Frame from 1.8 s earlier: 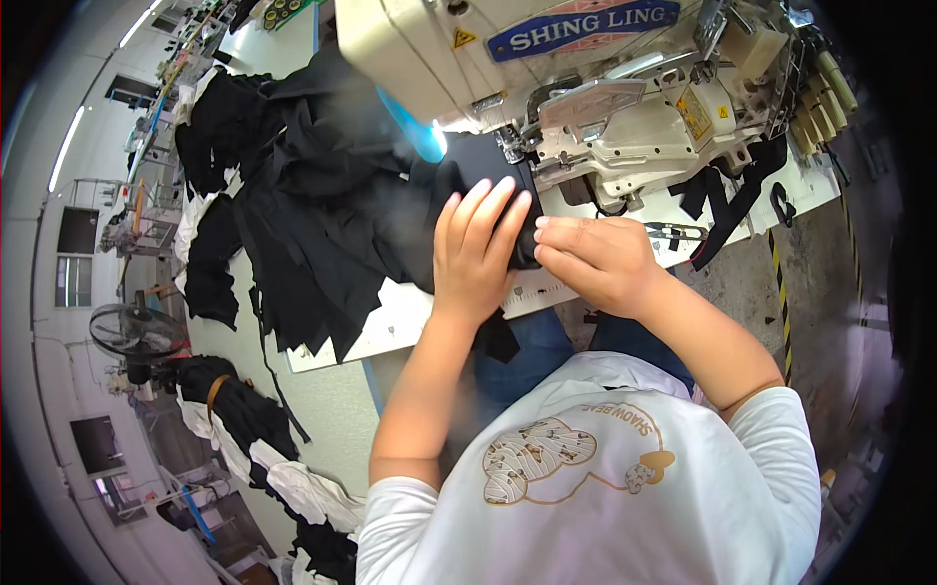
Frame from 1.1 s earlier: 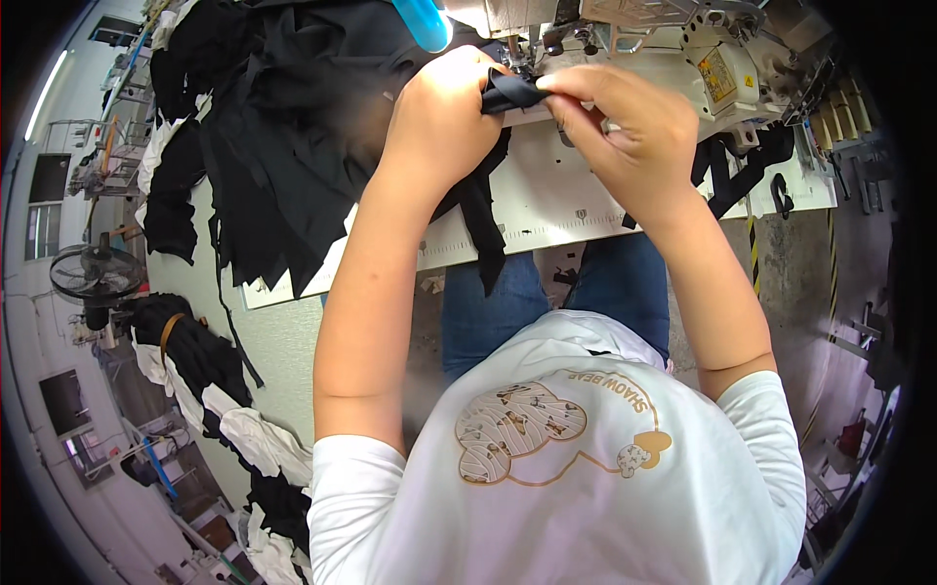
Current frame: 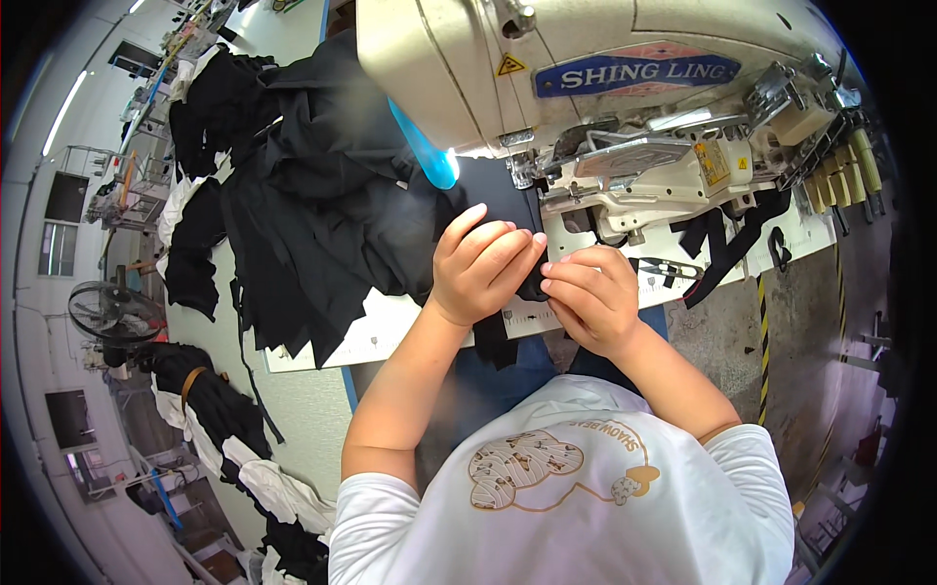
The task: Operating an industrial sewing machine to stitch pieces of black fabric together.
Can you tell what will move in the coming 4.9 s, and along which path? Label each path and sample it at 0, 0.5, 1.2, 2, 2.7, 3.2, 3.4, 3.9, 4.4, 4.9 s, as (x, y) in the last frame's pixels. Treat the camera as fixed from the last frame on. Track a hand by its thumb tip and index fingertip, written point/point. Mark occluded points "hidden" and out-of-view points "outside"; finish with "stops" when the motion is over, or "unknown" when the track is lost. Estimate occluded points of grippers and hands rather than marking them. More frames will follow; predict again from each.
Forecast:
black fabric garment with binding strip: (439, 205) (436, 207) (423, 192) (414, 190) (407, 193) (437, 225) (441, 228) (432, 237) (420, 235) (433, 232)
left hand: (529, 246)/(540, 239) (528, 239)/(540, 226) (516, 226)/(526, 215) (502, 219)/(518, 204) (505, 218)/(511, 207) (449, 307)/(463, 280) (430, 321)/(434, 288) (446, 302)/(433, 269) (430, 303)/(433, 306) (473, 313)/(464, 302)
right hand: (554, 295)/(547, 283) (553, 282)/(549, 270) (545, 252)/(540, 241) (546, 237)/(539, 229) (539, 223)/(533, 214) (529, 250)/(521, 240) (517, 249)/(509, 241) (490, 265)/(480, 256) (475, 268)/(474, 262) (509, 294)/(502, 278)

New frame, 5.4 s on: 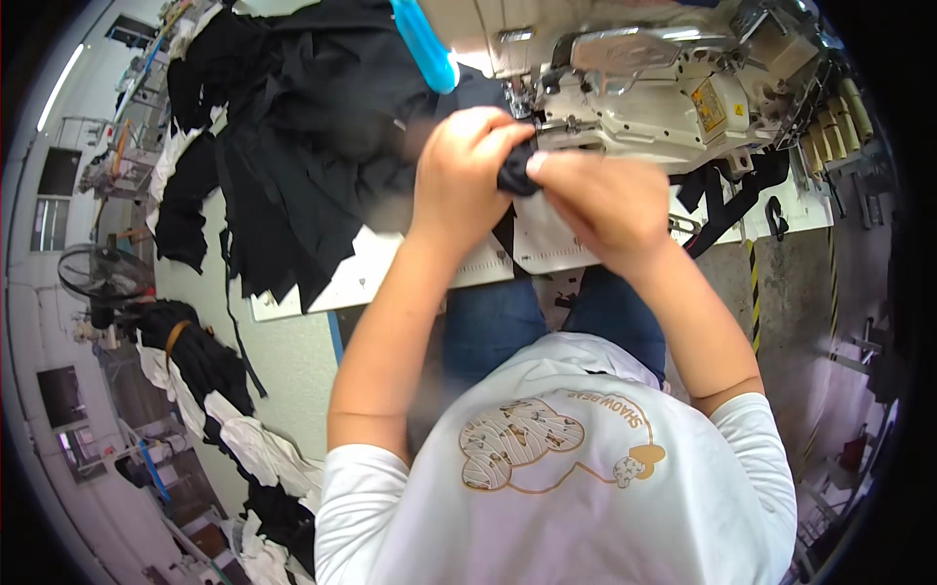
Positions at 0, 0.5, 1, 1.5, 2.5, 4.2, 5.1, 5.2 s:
black fabric garment with binding strip: (410, 143) (396, 151) (407, 148) (395, 156) (428, 137) (422, 138) (416, 134) (416, 133)
left hand: (510, 161)/(526, 134) (503, 132)/(506, 114) (496, 168)/(513, 142) (511, 134)/(515, 116) (527, 167)/(527, 165) (518, 162)/(530, 146) stops
right hand: (544, 186)/(536, 168) (558, 111)/(545, 96) (546, 231)/(538, 218) (569, 128)/(561, 115) (552, 234)/(549, 217) (546, 222)/(542, 203) (541, 201)/(537, 181) (541, 202)/(537, 180)

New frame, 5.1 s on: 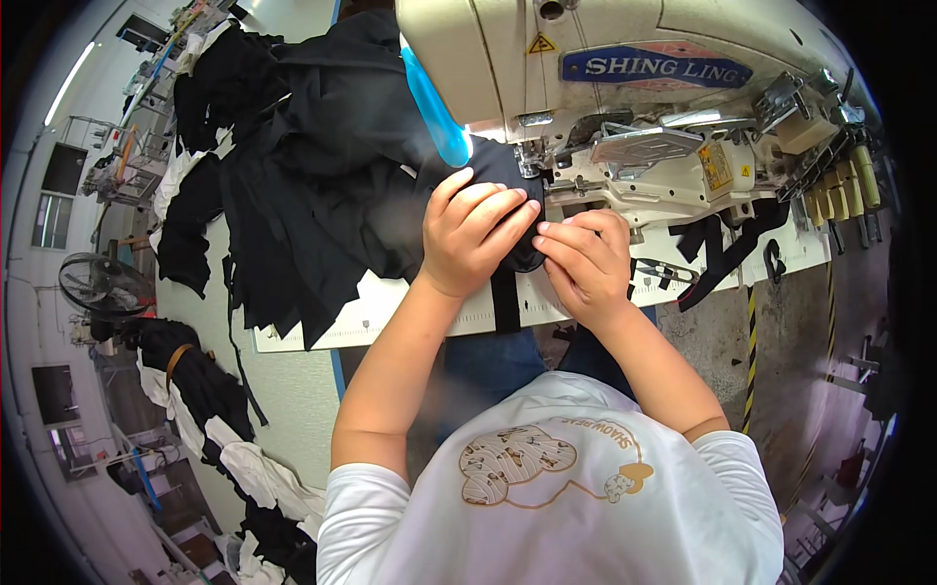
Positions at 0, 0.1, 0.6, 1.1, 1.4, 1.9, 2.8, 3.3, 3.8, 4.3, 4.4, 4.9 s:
black fabric garment with binding strip: (425, 187) (425, 186) (418, 181) (406, 197) (405, 188) (421, 181) (419, 180) (444, 197) (439, 215) (436, 215) (432, 215) (425, 215)
left hand: (519, 222)/(536, 205) (519, 221)/(535, 205) (521, 211)/(537, 186) (503, 187)/(524, 168) (495, 213)/(528, 192) (494, 228)/(535, 201) (492, 236)/(535, 199) (488, 266)/(503, 238) (429, 306)/(434, 271) (444, 296)/(443, 268) (443, 303)/(448, 284) (453, 301)/(443, 293)
right hand: (544, 258)/(542, 241) (545, 259)/(542, 240) (558, 228)/(554, 214) (564, 176)/(559, 163) (549, 245)/(541, 235) (542, 257)/(538, 243) (544, 234)/(541, 222) (547, 221)/(541, 208) (513, 255)/(499, 244) (495, 256)/(488, 252) (491, 259)/(492, 254) (493, 268)/(496, 262)

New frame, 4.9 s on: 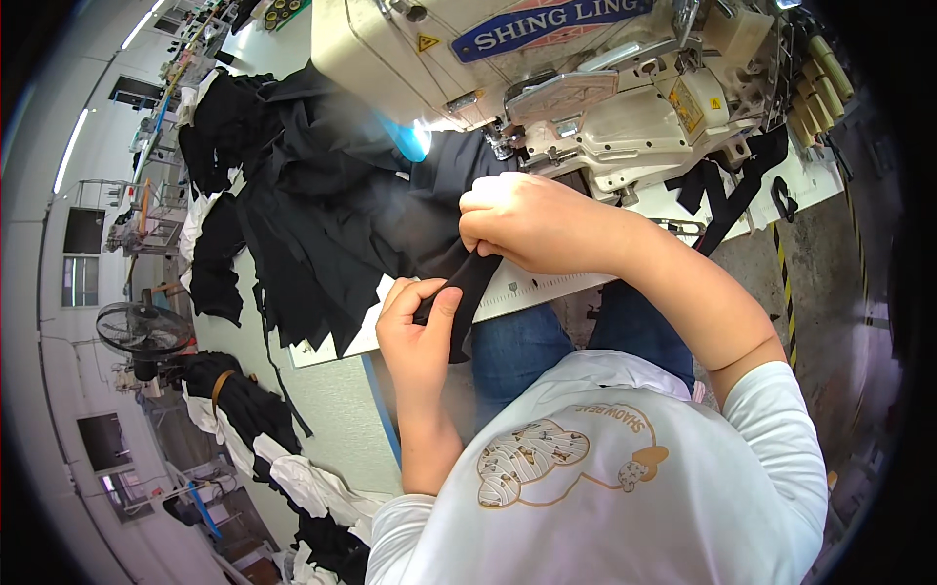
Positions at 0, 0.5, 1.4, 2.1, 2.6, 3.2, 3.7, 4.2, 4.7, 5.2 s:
black fabric garment with binding strip: (417, 212) (424, 196) (397, 205) (422, 177) (422, 175) (414, 174) (405, 173) (447, 204) (439, 209) (437, 207)
left hand: (457, 287)/(448, 282) (526, 242)/(515, 189) (492, 184)/(514, 167) (503, 218)/(520, 181) (497, 220)/(521, 183) (503, 212)/(514, 181) (487, 218)/(503, 179) (516, 299)/(497, 300) (591, 367)/(580, 373) (541, 294)/(535, 271)
right hand: (488, 250)/(490, 243) (547, 270)/(533, 255) (542, 236)/(532, 226) (547, 262)/(539, 247) (550, 245)/(540, 230) (542, 221)/(530, 208) (538, 199)/(521, 190) (526, 223)/(510, 212) (549, 244)/(539, 231) (564, 256)/(559, 251)

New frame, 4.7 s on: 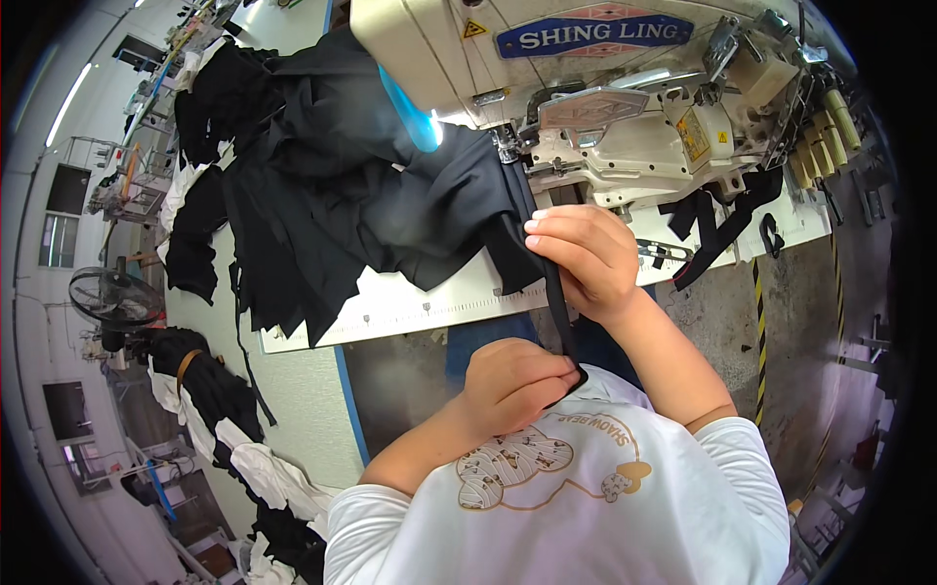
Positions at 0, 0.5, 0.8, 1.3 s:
black fabric garment with binding strip: (436, 205) (431, 203) (422, 204) (397, 198)
left hand: (571, 379)/(562, 383) (525, 302)/(524, 277) (519, 225)/(527, 191) (495, 196)/(514, 173)
right hand: (542, 252)/(535, 238) (554, 266)/(551, 260) (560, 268)/(555, 262) (570, 239)/(553, 226)

